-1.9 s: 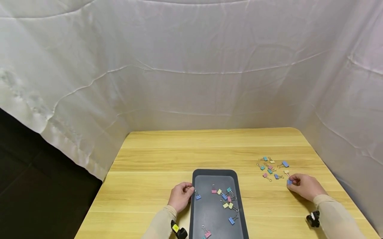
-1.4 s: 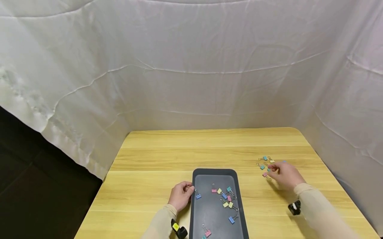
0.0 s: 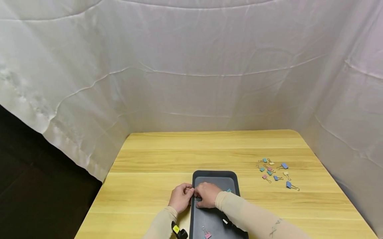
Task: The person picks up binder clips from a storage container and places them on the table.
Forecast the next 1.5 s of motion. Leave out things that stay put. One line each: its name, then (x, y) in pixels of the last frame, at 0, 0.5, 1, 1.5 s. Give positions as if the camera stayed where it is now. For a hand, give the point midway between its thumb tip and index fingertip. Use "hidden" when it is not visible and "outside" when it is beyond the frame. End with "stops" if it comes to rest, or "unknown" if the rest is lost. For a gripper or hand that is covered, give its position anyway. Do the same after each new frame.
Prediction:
small blue binder clip: hidden (199, 199) (202, 196) (226, 179)
right hand: (199, 202) (201, 201) (203, 198) (226, 182)

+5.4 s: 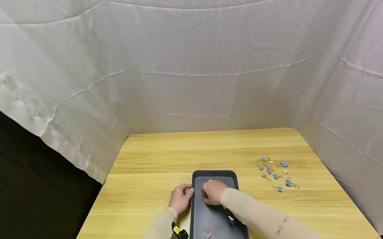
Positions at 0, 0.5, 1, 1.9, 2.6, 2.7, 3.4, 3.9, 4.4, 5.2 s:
pink binder clip: (204, 199) (218, 176) (250, 174) (261, 182) (263, 184) stops
dark gray tray: (217, 206) (217, 206) (217, 206) (217, 206) (217, 207) (217, 206) (213, 200) stops
left hand: (194, 188) (194, 188) (194, 188) (195, 188) (195, 188) (194, 188) (191, 180) (192, 172) (208, 170) (218, 184)
right hand: (207, 198) (221, 177) (252, 175) (261, 181) (238, 187) (238, 187) (234, 181) stops

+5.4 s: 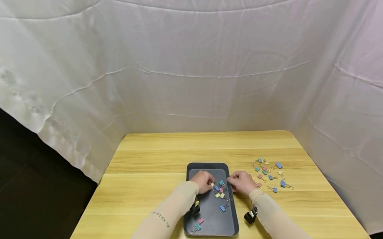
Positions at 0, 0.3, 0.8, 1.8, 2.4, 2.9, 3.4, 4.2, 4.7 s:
yellow binder clip: (212, 184) (212, 182) (193, 169) (149, 176) stops
pink binder clip: (200, 220) (200, 220) (200, 220) (200, 220) (200, 220) (200, 220) (200, 220) (205, 212) (205, 211)
left hand: (215, 185) (213, 184) (196, 172) (151, 179) (171, 172) (198, 184) (204, 212) stops

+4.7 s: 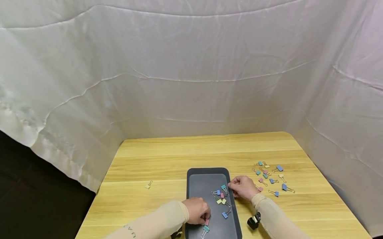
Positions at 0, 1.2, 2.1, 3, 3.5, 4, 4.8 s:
pink binder clip: (207, 222) (197, 185) (149, 176) (145, 177) stops
left hand: (206, 222) (199, 187) (151, 177) (148, 175) (168, 173) (196, 191) (206, 227)

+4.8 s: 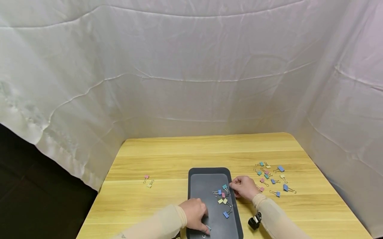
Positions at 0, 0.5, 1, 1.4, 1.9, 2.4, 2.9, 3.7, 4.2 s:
teal binder clip: (209, 228) (208, 228) (210, 227) (206, 212) (178, 191) (149, 190) (141, 190) stops
left hand: (208, 226) (207, 233) (210, 230) (207, 214) (180, 193) (151, 193) (142, 192) (152, 182) (180, 177)

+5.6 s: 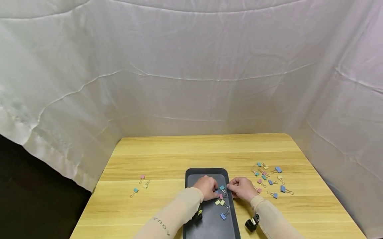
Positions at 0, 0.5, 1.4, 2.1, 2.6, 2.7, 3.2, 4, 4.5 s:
small blue binder clip: (217, 192) (216, 193) (187, 170) (153, 168) (149, 169) (150, 168) (151, 172) stops
left hand: (219, 193) (218, 195) (188, 171) (155, 170) (151, 170) (151, 171) (151, 172) (171, 166) (205, 178)

